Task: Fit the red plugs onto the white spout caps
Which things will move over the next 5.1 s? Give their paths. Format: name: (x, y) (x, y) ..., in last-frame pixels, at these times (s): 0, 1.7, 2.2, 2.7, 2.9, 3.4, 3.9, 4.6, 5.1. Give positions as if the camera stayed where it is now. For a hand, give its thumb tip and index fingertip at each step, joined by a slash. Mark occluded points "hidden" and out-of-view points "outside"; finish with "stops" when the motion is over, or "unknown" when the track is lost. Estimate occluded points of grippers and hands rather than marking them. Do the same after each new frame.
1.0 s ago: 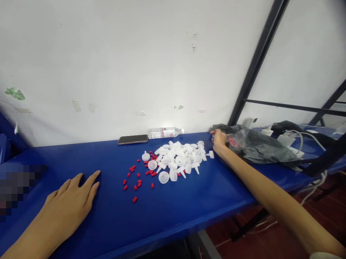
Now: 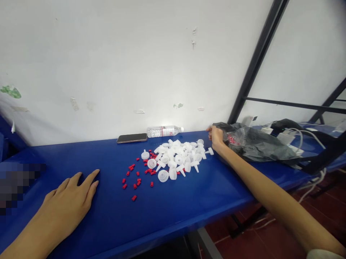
white spout cap: (210, 151) (210, 151) (210, 151) (209, 152) (208, 152) (214, 153) (209, 135) (166, 126) (128, 186)
small red plug: (134, 198) (134, 198) (134, 198) (134, 198) (134, 198) (134, 193) (135, 188) (114, 170) (128, 180)
right hand: (209, 125)/(206, 130) (203, 125)/(199, 134) (199, 129)/(198, 138) (207, 150)/(206, 147) (207, 156)/(207, 153) (211, 156)/(212, 155) (205, 133)/(209, 137) (170, 117)/(170, 131) (133, 169)/(136, 178)

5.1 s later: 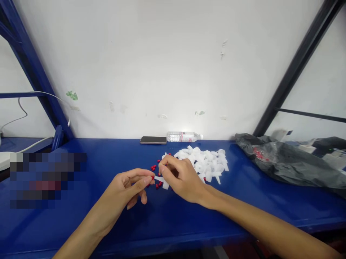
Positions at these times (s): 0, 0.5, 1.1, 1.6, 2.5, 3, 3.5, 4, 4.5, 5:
white spout cap: (164, 182) (166, 185) (161, 186) (164, 190) (171, 197) (174, 199) (177, 201) (180, 203) hidden hidden
small red plug: (152, 178) (158, 185) (156, 187) hidden hidden hidden hidden (177, 211) (174, 213) (169, 204)
left hand: (153, 176)/(155, 175) (162, 185)/(161, 184) (150, 191)/(154, 199) (152, 200)/(159, 211) (159, 202)/(170, 207) (157, 213)/(170, 216) (161, 203)/(169, 212) (163, 211)/(174, 223) (161, 217)/(172, 220) (166, 207)/(167, 230)
right hand: (161, 168)/(163, 177) (161, 171)/(163, 175) (157, 181)/(171, 182) (155, 191)/(170, 197) (162, 174)/(150, 185) (164, 193)/(149, 204) (153, 187)/(147, 185) (158, 196)/(145, 206) (157, 199)/(140, 206) (155, 199)/(138, 206)

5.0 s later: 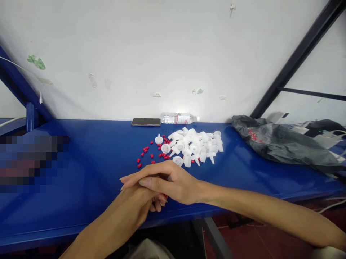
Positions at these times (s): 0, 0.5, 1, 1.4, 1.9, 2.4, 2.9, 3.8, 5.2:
white spout cap: hidden hidden (159, 169) (157, 166) (159, 160) (154, 163) (152, 162) (152, 165) hidden
white spout cap: (159, 140) (159, 140) (159, 140) (159, 140) (159, 140) (159, 140) (159, 140) (159, 140) (155, 124)
small red plug: (161, 184) (155, 175) (149, 166) (142, 164) (134, 163) (138, 166) (137, 162) (137, 165) hidden
left hand: (157, 187)/(158, 208) (156, 195)/(162, 203) (149, 173)/(151, 177) (149, 169)/(142, 189) (140, 164)/(143, 164) (143, 169)/(143, 161) (137, 166)/(142, 176) (132, 171)/(143, 165) (131, 117)/(127, 121)
right hand: (143, 182)/(122, 190) (142, 179)/(121, 185) (146, 154)/(156, 180) (144, 165)/(159, 176) (142, 169)/(150, 156) (142, 181)/(151, 158) (147, 170)/(148, 163) (144, 172)/(148, 162) (157, 124)/(157, 125)

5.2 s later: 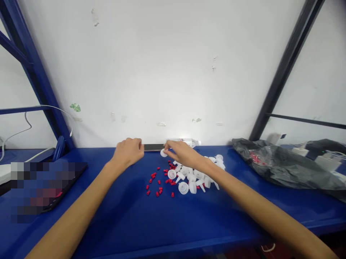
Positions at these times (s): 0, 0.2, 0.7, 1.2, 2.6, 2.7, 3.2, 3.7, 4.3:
white spout cap: (164, 153) (169, 152) (174, 157) (171, 154) (169, 156) (169, 157) (169, 152) (145, 160) (145, 161)
small red plug: (158, 168) (158, 168) (158, 167) (165, 152) (164, 155) (164, 156) hidden hidden hidden
left hand: (143, 146)/(140, 149) (159, 161)/(159, 162) (162, 165)/(159, 168) (162, 150)/(163, 151) (162, 155)/(165, 159) (161, 155)/(166, 160) (166, 152)/(166, 153) (144, 156)/(143, 159) (137, 131)/(159, 140)
right hand: (165, 152)/(166, 153) (172, 152)/(171, 153) (167, 159)/(172, 152) (167, 159)/(168, 154) (166, 161)/(168, 154) (165, 162)/(169, 155) (167, 156)/(170, 151) (168, 171)/(172, 170) (168, 165)/(165, 166)

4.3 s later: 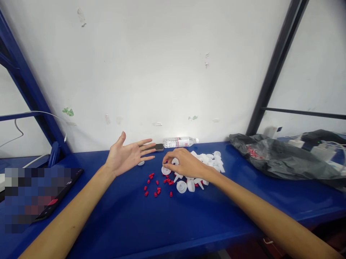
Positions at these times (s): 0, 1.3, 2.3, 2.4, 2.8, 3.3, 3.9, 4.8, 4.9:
white spout cap: (167, 169) (164, 169) (164, 167) (163, 165) (162, 156) (166, 154) stops
small red plug: (152, 174) (152, 172) (159, 162) (159, 161) (158, 155) stops
left hand: (131, 132)/(155, 140) (156, 170)/(154, 173) (162, 159)/(162, 160) (162, 158)/(161, 159) (160, 152)/(159, 152) (160, 151)/(161, 152) (161, 152)/(161, 155) stops
right hand: (165, 165)/(163, 166) (164, 167)/(162, 169) (164, 168)/(160, 166) (164, 164)/(160, 164) (164, 160)/(159, 150) (167, 158)/(162, 150) (167, 158)/(160, 150) (163, 159)/(162, 150) (162, 159)/(162, 150)

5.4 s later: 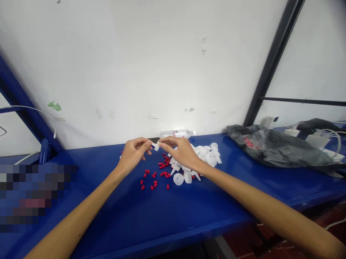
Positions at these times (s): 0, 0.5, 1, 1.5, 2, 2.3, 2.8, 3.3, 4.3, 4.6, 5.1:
white spout cap: (156, 146) (145, 157) stops
white spout cap: (175, 167) (175, 167) (173, 166) (164, 159) (163, 152) (162, 152) (162, 149) (163, 150) (163, 153) (162, 149) (139, 161)
small red plug: (151, 143) hidden hidden hidden hidden hidden hidden hidden hidden hidden (144, 153)
small red plug: (147, 171) (147, 171) (148, 171) (149, 166) (154, 151) (155, 151) (155, 149) (156, 152) (158, 153) (157, 149) hidden
left hand: (154, 142)/(153, 146) (146, 151)/(147, 150) (150, 172)/(148, 173) (153, 166)/(149, 168) (154, 151)/(155, 151) (156, 151)/(156, 150) (157, 151)/(157, 153) (156, 152)/(157, 153) (158, 152)/(159, 154) (159, 148)/(158, 151) (143, 155)/(132, 160)
right hand: (161, 145)/(157, 143) (169, 169)/(168, 165) (174, 173)/(170, 167) (164, 165)/(161, 159) (163, 156)/(164, 150) (161, 156)/(163, 150) (162, 154)/(160, 148) (161, 155)/(162, 149) (162, 151)/(161, 151) (160, 154)/(161, 147) (170, 167)/(166, 162)

